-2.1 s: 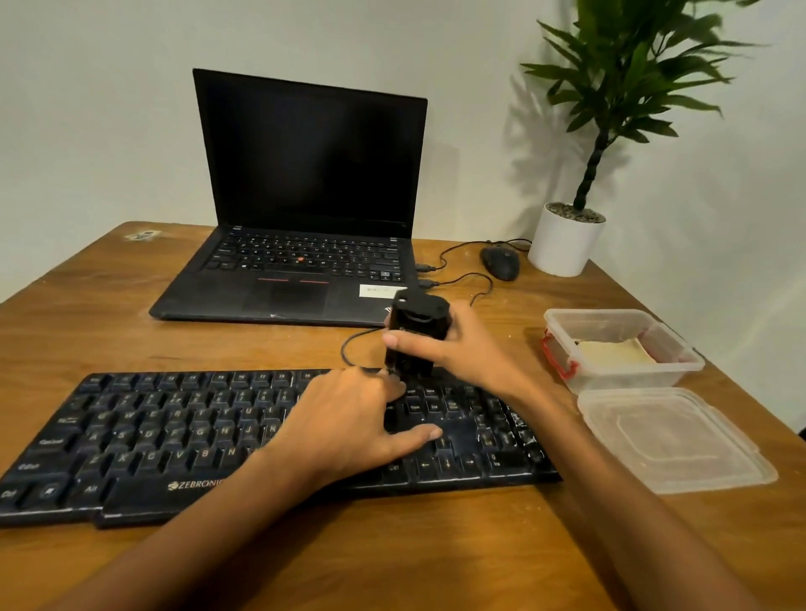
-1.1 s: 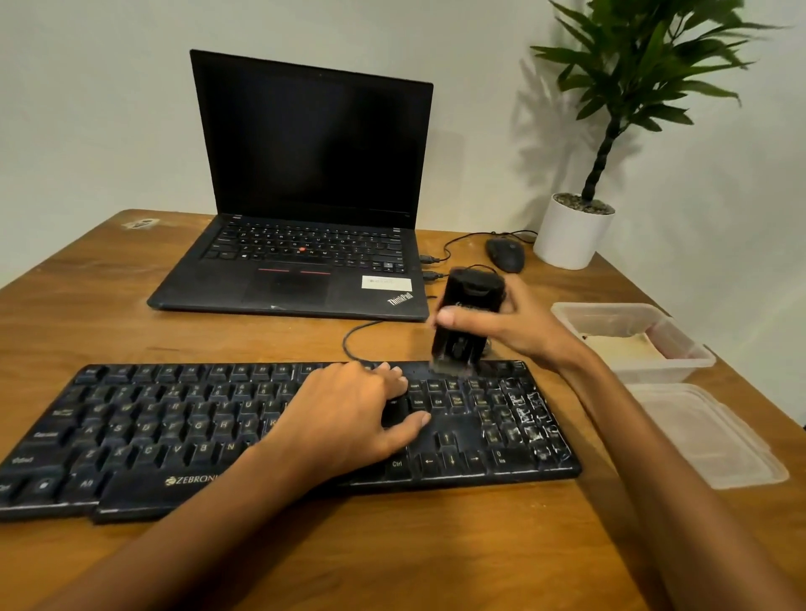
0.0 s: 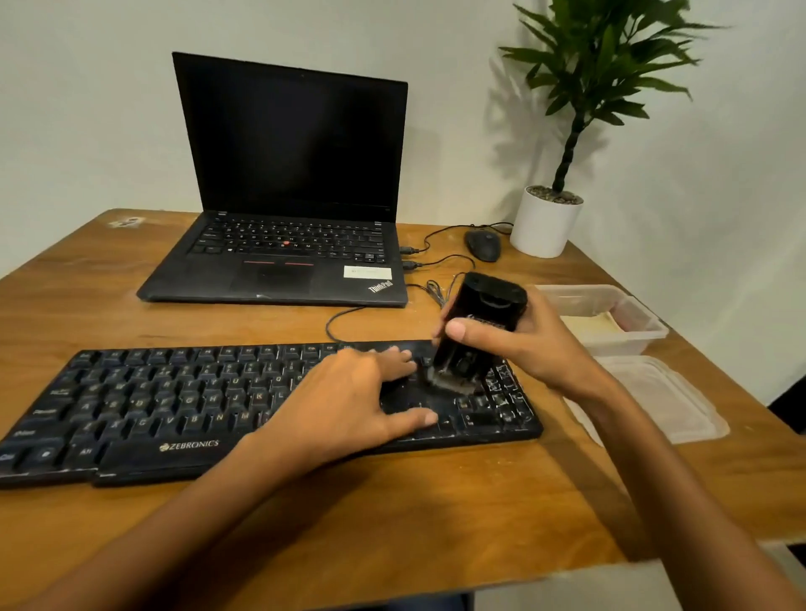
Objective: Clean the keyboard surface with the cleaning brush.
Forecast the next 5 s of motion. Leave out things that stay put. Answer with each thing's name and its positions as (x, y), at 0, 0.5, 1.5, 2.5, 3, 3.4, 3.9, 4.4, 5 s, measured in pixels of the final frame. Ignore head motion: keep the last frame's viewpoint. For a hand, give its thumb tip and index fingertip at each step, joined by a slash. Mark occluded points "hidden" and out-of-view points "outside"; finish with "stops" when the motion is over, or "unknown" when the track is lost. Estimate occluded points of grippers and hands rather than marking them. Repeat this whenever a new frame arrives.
black cleaning brush: (479, 328) (467, 379) (500, 325) (485, 368) (496, 360) (502, 342) (474, 335) (456, 345) (476, 354)
left hand: (441, 413)/(419, 354) (437, 429)/(423, 375) (456, 420)/(435, 356) (456, 421)/(434, 378) (455, 421)/(438, 368) (456, 422)/(441, 356) (456, 413)/(438, 360) (456, 416)/(425, 383) (456, 421)/(443, 354)
right hand: (446, 328)/(445, 317) (435, 395)/(430, 366) (470, 338)/(467, 319) (458, 389)/(447, 364) (469, 379)/(457, 359) (479, 349)/(473, 336) (443, 348)/(449, 337) (420, 364)/(435, 356) (445, 366)/(446, 346)

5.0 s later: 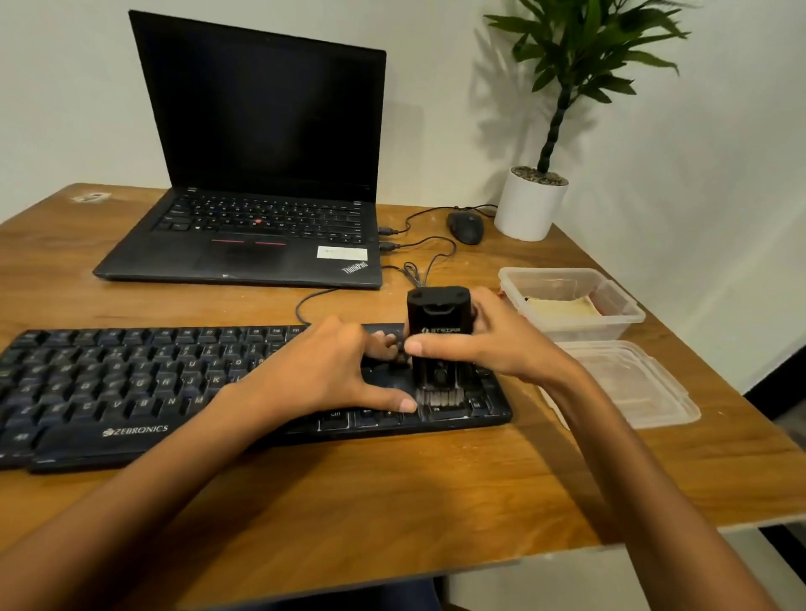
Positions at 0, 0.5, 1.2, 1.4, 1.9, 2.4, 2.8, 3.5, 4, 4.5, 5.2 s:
black cleaning brush: (440, 336) (447, 309) (479, 336) (504, 318) (493, 334) (447, 290) (448, 284) (440, 309) (494, 318) (452, 303) (476, 283)
left hand: (420, 405)/(412, 337) (418, 405)/(404, 337) (417, 407)/(408, 339) (417, 408)/(408, 338) (418, 409)/(409, 337) (415, 406)/(408, 337) (422, 399)/(404, 333) (433, 382)/(410, 336) (433, 386)/(410, 321) stops
right hand: (408, 348)/(409, 327) (414, 314)/(422, 300) (447, 355)/(441, 333) (470, 334)/(468, 312) (461, 345)/(455, 330) (411, 297)/(430, 292) (412, 286)/(423, 280) (417, 333)/(418, 286) (475, 343)/(471, 316) (427, 300)/(432, 290) (450, 292)/(456, 275)

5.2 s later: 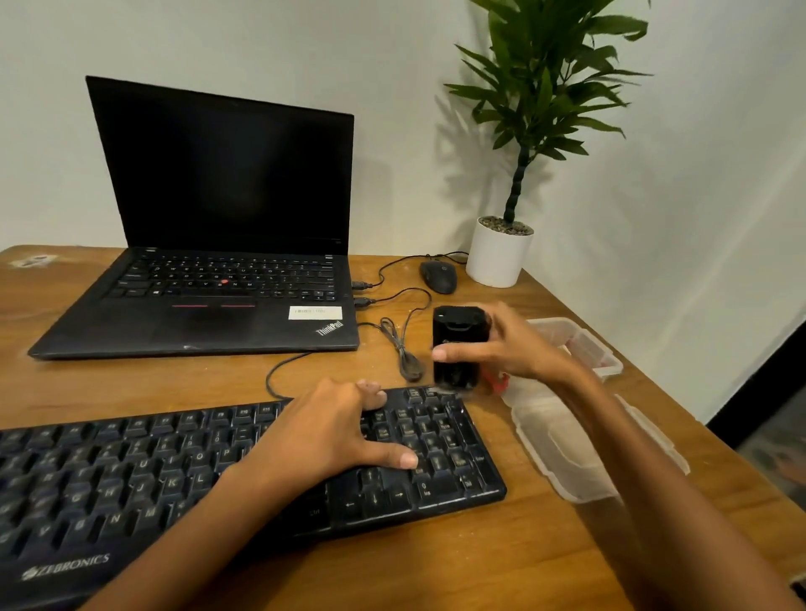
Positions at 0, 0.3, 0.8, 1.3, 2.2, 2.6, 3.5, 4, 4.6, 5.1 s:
black cleaning brush: (458, 346) (436, 353) (452, 331) (457, 348) (475, 402) (446, 372) (440, 400) (425, 455) (426, 444) (391, 320)
left hand: (420, 468)/(393, 381) (424, 470)/(392, 383) (420, 472)/(391, 383) (417, 472)/(393, 382) (425, 465)/(395, 379) (408, 449)/(398, 385) (400, 446)/(400, 393) (386, 434)/(388, 405) (377, 426)/(387, 399) (311, 301)/(346, 328)
right hand: (433, 358)/(437, 339) (412, 369)/(419, 350) (425, 344)/(432, 320) (432, 362)/(437, 339) (451, 418)/(440, 392) (422, 389)/(418, 366) (411, 412)/(406, 388) (388, 473)/(381, 440) (392, 441)/(384, 422) (404, 285)/(386, 285)

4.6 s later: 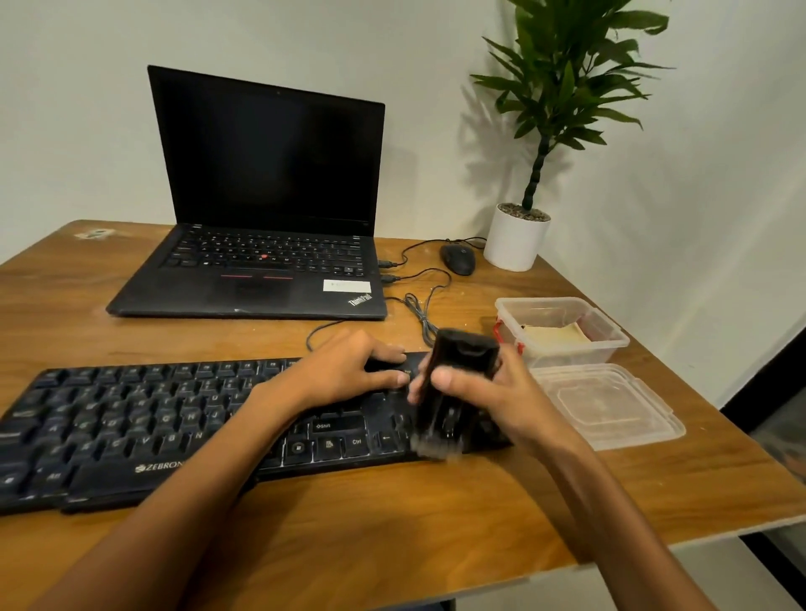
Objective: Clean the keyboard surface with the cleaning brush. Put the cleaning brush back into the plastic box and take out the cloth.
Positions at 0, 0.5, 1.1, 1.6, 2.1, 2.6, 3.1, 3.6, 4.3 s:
black cleaning brush: (455, 385) (423, 288) (390, 294) (392, 301) (404, 299) (537, 355) (647, 439) (640, 459) (647, 464)
left hand: (406, 380)/(415, 359) (357, 266)/(383, 293) (376, 292)/(381, 285) (383, 300)/(378, 285) (417, 330)/(383, 261) (548, 385)/(531, 327) (678, 475)/(630, 399) (672, 504)/(621, 418) (562, 335)/(555, 308)
right hand: (428, 380)/(420, 366) (437, 254)/(418, 257) (409, 278)/(384, 277) (399, 292)/(384, 288) (416, 282)/(408, 280) (561, 332)/(552, 332) (679, 408)/(675, 431) (674, 424)/(670, 444) (611, 320)/(610, 333)

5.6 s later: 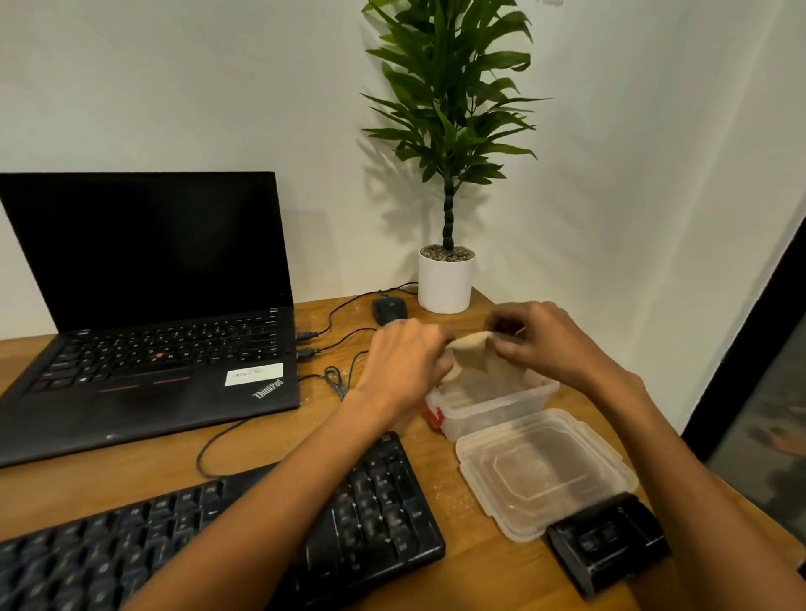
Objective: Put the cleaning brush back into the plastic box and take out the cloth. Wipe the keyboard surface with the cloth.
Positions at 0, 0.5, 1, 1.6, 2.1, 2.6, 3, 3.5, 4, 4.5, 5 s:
yellow cloth: (467, 354) (292, 424) (197, 543) (181, 558) (192, 605) (202, 599) outside outside outside outside outside
left hand: (451, 341)/(454, 333) (244, 430)/(273, 404) (132, 582)/(175, 534) (117, 595)/(139, 556) outside/(148, 579) outside/(161, 584) outside/(164, 590) outside/(55, 580) outside outside outside
right hand: (490, 341)/(482, 337) (321, 410)/(310, 402) (247, 526)/(249, 517) (254, 536)/(240, 514) (277, 533)/(291, 516) (280, 521)/(298, 531) (102, 582)/(84, 576) outside/(49, 553) outside/(26, 610) outside outside

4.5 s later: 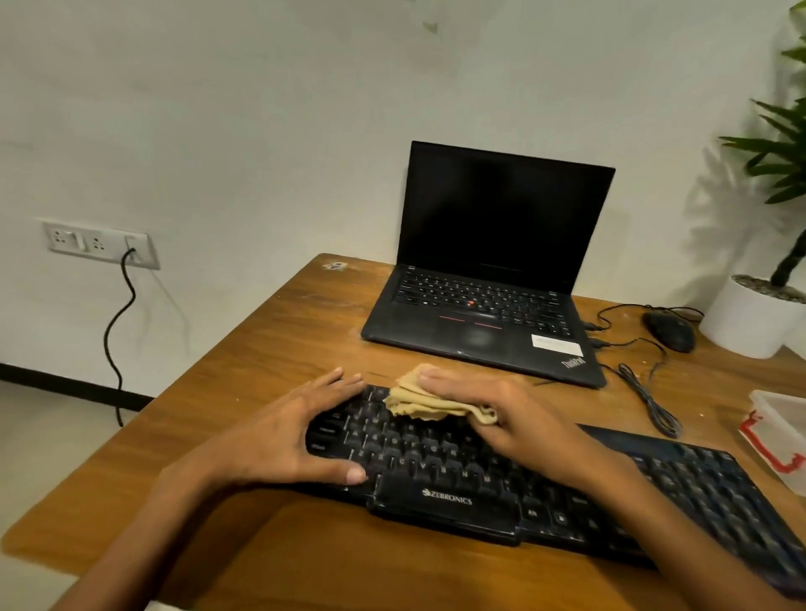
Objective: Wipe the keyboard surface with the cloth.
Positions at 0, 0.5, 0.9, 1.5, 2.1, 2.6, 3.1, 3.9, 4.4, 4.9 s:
yellow cloth: (431, 398) (381, 408) (376, 417) (368, 396) (357, 388) (352, 393) (353, 417) (355, 378) (349, 404) (351, 413)
left hand: (361, 484)/(375, 377) (320, 481)/(358, 355) (320, 492)/(355, 363) (316, 495)/(352, 362) (318, 493)/(348, 358) (323, 495)/(353, 364) (324, 496)/(354, 365) (320, 487)/(337, 393) (320, 489)/(338, 397) (318, 494)/(337, 396)
right hand: (463, 413)/(415, 367) (359, 433)/(355, 368) (381, 437)/(353, 390) (372, 414)/(352, 371) (363, 405)/(342, 378) (373, 389)/(326, 375) (376, 416)/(344, 417) (370, 377)/(332, 368) (366, 392)/(326, 395) (374, 411)/(339, 410)

